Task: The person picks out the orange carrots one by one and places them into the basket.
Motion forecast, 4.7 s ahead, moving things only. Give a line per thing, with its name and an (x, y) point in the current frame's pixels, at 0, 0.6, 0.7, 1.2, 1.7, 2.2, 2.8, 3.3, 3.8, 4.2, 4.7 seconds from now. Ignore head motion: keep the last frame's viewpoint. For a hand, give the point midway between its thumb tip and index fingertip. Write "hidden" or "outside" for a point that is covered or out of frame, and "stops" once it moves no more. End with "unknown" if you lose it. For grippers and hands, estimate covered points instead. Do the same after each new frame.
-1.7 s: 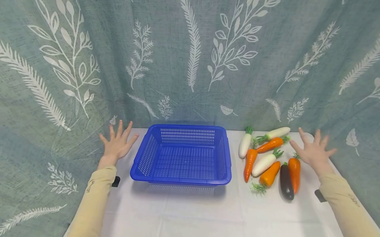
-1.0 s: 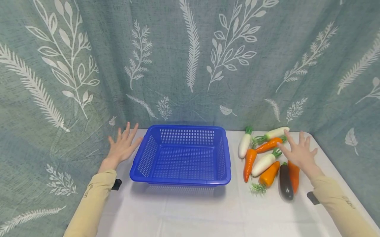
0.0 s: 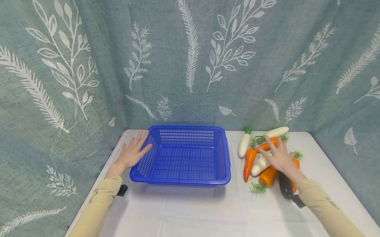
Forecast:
right hand: (253, 141) (245, 142) (244, 142) (241, 141) (238, 142) (239, 145) (238, 151) stops

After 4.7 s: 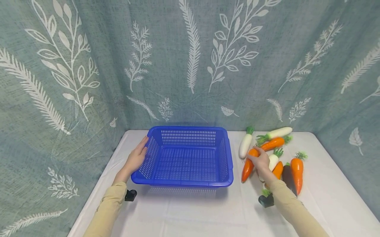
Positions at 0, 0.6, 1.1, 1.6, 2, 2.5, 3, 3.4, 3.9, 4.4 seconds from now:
orange carrot: (249, 164) (251, 162) (254, 158) (255, 156) (252, 155) (248, 152) (242, 150) (236, 149) (227, 150) (221, 151)
right hand: (243, 151) (246, 148) (247, 144) (249, 143) (246, 141) (243, 138) (237, 136) (232, 135) (223, 135) (217, 136)

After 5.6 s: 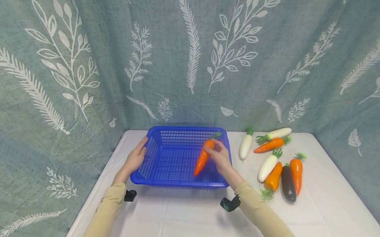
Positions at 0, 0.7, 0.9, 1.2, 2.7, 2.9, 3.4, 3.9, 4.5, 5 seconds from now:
orange carrot: (204, 157) (198, 160) (196, 161) (190, 162) (191, 166) (191, 166) (189, 165) (179, 165) stops
right hand: (200, 143) (194, 146) (192, 147) (186, 148) (185, 152) (186, 154) (187, 156) (179, 158) stops

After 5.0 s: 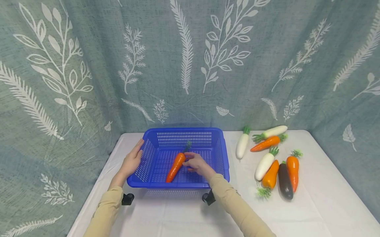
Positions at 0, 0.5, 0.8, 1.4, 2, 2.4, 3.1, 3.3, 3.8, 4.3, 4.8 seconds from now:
right hand: (176, 158) (177, 157) (177, 155) (177, 152) (179, 150) (182, 150) (187, 149) (189, 148) (195, 148) (201, 147) (209, 145)

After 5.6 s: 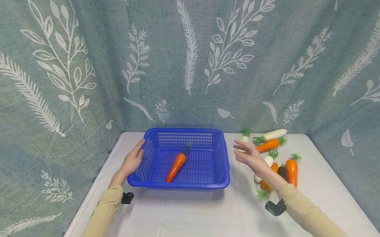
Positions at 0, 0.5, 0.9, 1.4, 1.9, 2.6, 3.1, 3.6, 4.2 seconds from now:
right hand: (226, 146) (242, 148) (255, 149) (272, 148) (286, 149) (289, 155) (281, 157) stops

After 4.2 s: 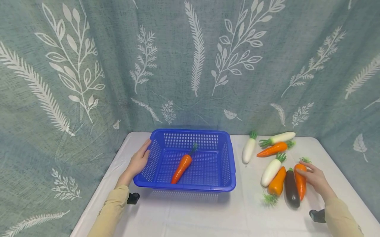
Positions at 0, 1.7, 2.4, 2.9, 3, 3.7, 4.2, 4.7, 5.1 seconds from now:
orange carrot: (300, 180) (304, 181) (306, 177) (307, 173) (307, 172) (300, 170) (293, 168) (283, 166) (276, 163)
right hand: (288, 163) (293, 163) (297, 159) (299, 155) (299, 154) (293, 153) (285, 151) (275, 149) (269, 146)

